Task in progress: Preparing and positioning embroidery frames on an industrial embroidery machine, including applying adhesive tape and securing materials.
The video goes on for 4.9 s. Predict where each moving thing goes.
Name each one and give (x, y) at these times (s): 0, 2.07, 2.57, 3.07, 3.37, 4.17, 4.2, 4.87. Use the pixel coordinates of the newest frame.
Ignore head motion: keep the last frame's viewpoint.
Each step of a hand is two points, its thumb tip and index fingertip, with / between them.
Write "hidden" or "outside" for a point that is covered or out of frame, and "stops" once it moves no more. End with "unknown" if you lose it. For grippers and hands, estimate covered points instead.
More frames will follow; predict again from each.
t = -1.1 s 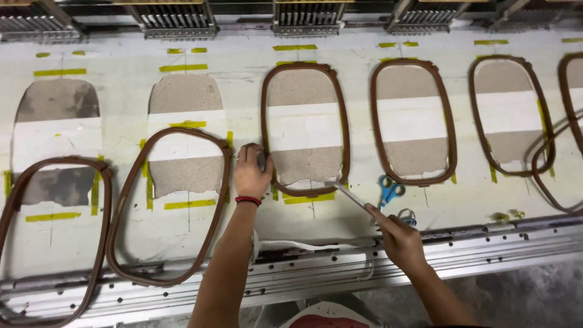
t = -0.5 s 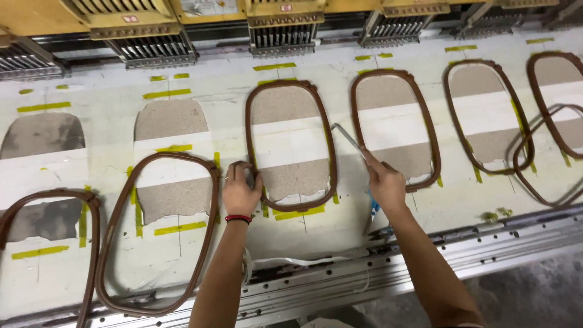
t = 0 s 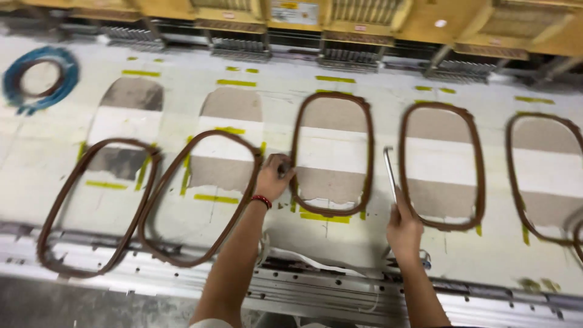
L-shaped metal wrench: (392, 179) hidden hidden (364, 219) stops
small blue thread snips: (419, 260) hidden hidden hidden (403, 275) (254, 154) (250, 149) (241, 131)
left hand: (293, 168)/(288, 160) (251, 137)/(252, 113) (243, 129)/(248, 120) (232, 134)/(239, 125) (235, 133)/(239, 133) (245, 142)/(245, 139) (245, 143)/(245, 138) (231, 122)/(235, 122)

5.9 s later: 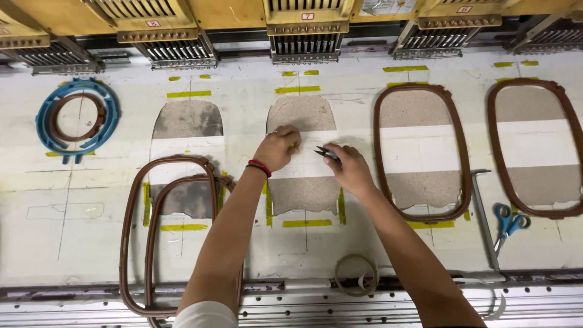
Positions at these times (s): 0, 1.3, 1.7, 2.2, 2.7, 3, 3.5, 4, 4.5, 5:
small blue thread snips: (329, 154) (340, 163) (404, 187) (357, 168) (318, 152) (301, 145) (277, 151) (302, 150) (309, 151) (309, 151)
strip of yellow tape: (294, 145) hidden (315, 155) hidden hidden hidden (221, 170) (238, 187) hidden hidden
left hand: (297, 148)/(297, 145) (300, 135)/(293, 129) (316, 157)/(317, 144) unknown
right hand: (328, 157)/(327, 146) (333, 165)/(333, 153) (393, 184)/(397, 170) unknown

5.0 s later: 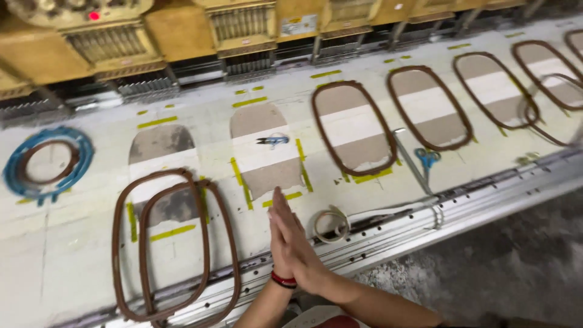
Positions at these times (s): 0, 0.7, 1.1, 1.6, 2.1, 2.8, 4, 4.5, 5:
warped brown embroidery hoop: (161, 244) (161, 244) (161, 244) (161, 244) (161, 244) (161, 244) (164, 246) (42, 289) (52, 280)
small blue thread snips: (272, 140) (272, 140) (272, 140) (272, 140) (272, 140) (272, 140) (324, 192) (319, 191) (325, 188)
roll of white adhesive tape: (332, 226) (332, 226) (332, 226) (335, 225) (330, 226) (282, 252) (300, 232) stops
left hand: (275, 215)/(286, 193) (294, 199)/(288, 187) (344, 191)/(344, 183) (349, 241)/(350, 228) (336, 235)/(339, 235) (279, 268)/(282, 254) (120, 291)/(106, 298) outside (144, 274)/(137, 282)
right hand: (284, 246)/(273, 208) (318, 248)/(312, 242) (445, 174)/(443, 167) (519, 145)/(518, 145) (368, 206)/(353, 190) (304, 227)/(300, 226) (336, 190)/(328, 186) (317, 195)/(313, 192) (225, 253)/(231, 251)

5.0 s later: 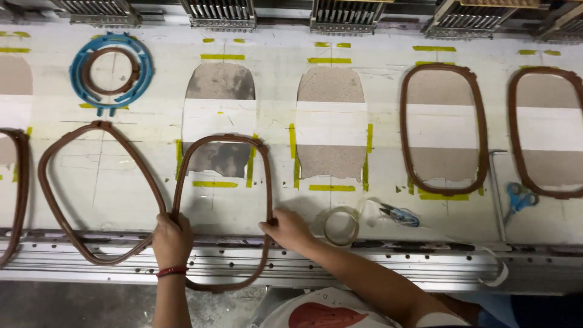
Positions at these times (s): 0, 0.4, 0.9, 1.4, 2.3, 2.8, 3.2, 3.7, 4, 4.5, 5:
rounded rectangular brown embroidery hoop: (223, 212) (270, 184) (299, 173) (331, 115) (333, 121) stops
left hand: (182, 218)/(175, 222) (210, 220)/(219, 213) (244, 206)/(245, 196) (294, 129)/(284, 115) (296, 136)/(288, 121) (297, 136)/(289, 122) (296, 137)/(288, 123) (296, 137)/(288, 123) (296, 137)/(288, 123) (297, 135)/(289, 119) (305, 133)/(295, 115)
right hand: (261, 227)/(267, 225) (320, 218)/(318, 217) (348, 209)/(346, 208) (371, 130)/(380, 116) (373, 135)/(379, 122) (373, 135)/(380, 122) (372, 136)/(379, 123) (372, 136)/(378, 123) (372, 136)/(379, 124) (372, 135)/(379, 124) (508, 191)/(519, 188)

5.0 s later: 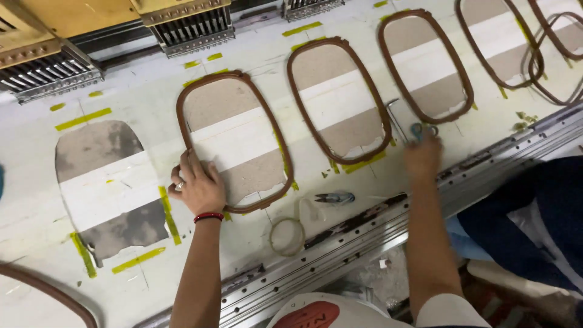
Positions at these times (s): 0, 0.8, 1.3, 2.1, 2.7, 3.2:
L-shaped metal wrench: (401, 135) (336, 139) (310, 134) (315, 198) (237, 198) (194, 106)
left hand: (210, 165)/(191, 152) (209, 168)/(193, 156) (209, 171)/(193, 156) (203, 171)/(191, 157) (179, 185)/(168, 167) (204, 175)/(190, 161)
right hand: (410, 138)/(418, 132) (363, 163)/(365, 155) (342, 163)/(331, 151) (350, 218)/(337, 209) (277, 205)/(261, 203) (233, 128)/(213, 117)

